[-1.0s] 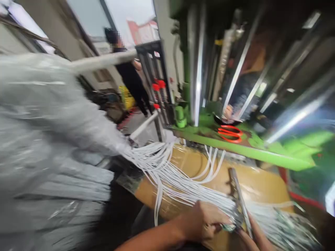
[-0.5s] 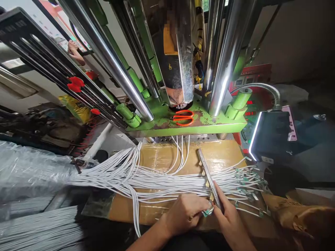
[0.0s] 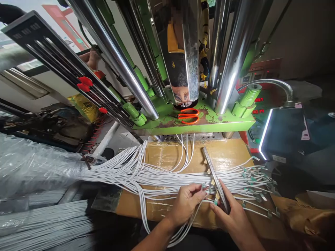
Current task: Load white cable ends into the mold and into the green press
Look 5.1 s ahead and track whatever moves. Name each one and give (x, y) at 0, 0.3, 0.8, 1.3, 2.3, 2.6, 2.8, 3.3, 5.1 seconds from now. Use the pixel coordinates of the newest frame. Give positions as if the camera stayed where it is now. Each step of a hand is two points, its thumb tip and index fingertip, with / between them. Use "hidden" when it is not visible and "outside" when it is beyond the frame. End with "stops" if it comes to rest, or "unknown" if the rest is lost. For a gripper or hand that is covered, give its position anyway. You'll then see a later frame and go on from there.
metal mold bar with connector pins: (215, 179) (214, 178) (216, 179) (216, 180) (215, 179) (216, 179) (215, 179) (216, 179) (213, 165)
bunch of white cables: (198, 199) (198, 199) (198, 201) (201, 198) (190, 196) (190, 196) (190, 195) (189, 192) (194, 175)
bunch of white cables: (186, 151) (186, 151) (186, 151) (186, 151) (186, 151) (186, 151) (186, 151) (186, 151) (183, 137)
left hand: (207, 193)/(208, 197) (215, 208)/(213, 197) (205, 193)/(213, 195) (205, 195)/(213, 194) (200, 178)/(210, 179) (201, 178)/(211, 178) (202, 173)/(206, 168) (200, 168)/(205, 168) (186, 137)/(187, 136)

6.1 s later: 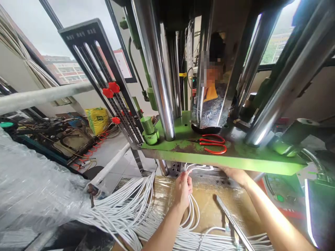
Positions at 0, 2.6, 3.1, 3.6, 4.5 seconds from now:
metal mold bar with connector pins: (233, 223) (219, 198) (214, 182) (211, 169) hidden
metal mold bar with connector pins: (216, 169) (241, 212) stops
bunch of white cables: (209, 234) (210, 228) (199, 185) (200, 184) (197, 191)
left hand: (189, 171)/(192, 172) (202, 198)/(197, 178) (196, 157)/(193, 157) (196, 162)/(190, 159) (194, 167)/(197, 165)
right hand: (215, 161)/(214, 161) (236, 222)/(229, 201) (214, 157)/(214, 150) unknown

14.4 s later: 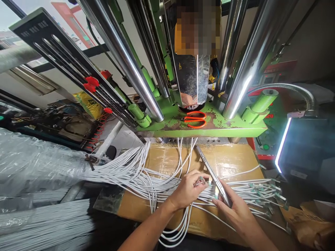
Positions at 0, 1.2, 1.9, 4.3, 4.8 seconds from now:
bunch of white cables: (185, 155) (185, 155) (186, 151) (190, 143) (186, 142)
bunch of white cables: (192, 204) (190, 201) (198, 180) stops
left hand: (206, 183)/(211, 178) (203, 176)/(209, 175) (186, 158)/(191, 155) (190, 144)/(191, 138) (184, 138)/(187, 138)

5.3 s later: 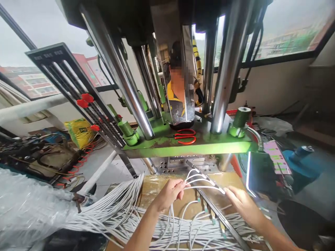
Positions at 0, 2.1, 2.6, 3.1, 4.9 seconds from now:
metal mold bar with connector pins: (207, 178) (208, 191) stops
metal mold bar with connector pins: (222, 220) (222, 220) (222, 220) (216, 209) hidden
bunch of white cables: (193, 183) (208, 231) (169, 210) hidden hidden
bunch of white cables: (199, 220) (199, 220) (199, 220) (198, 229) (188, 177)
left hand: (185, 182)/(186, 195) (205, 241)/outside (153, 209)/(159, 209) (156, 186)/(154, 175) (185, 157)/(181, 157)
right hand: (224, 188)/(229, 200) (207, 210)/(208, 218) (219, 226)/(219, 223) (235, 235)/(228, 221) (197, 155)/(198, 153)

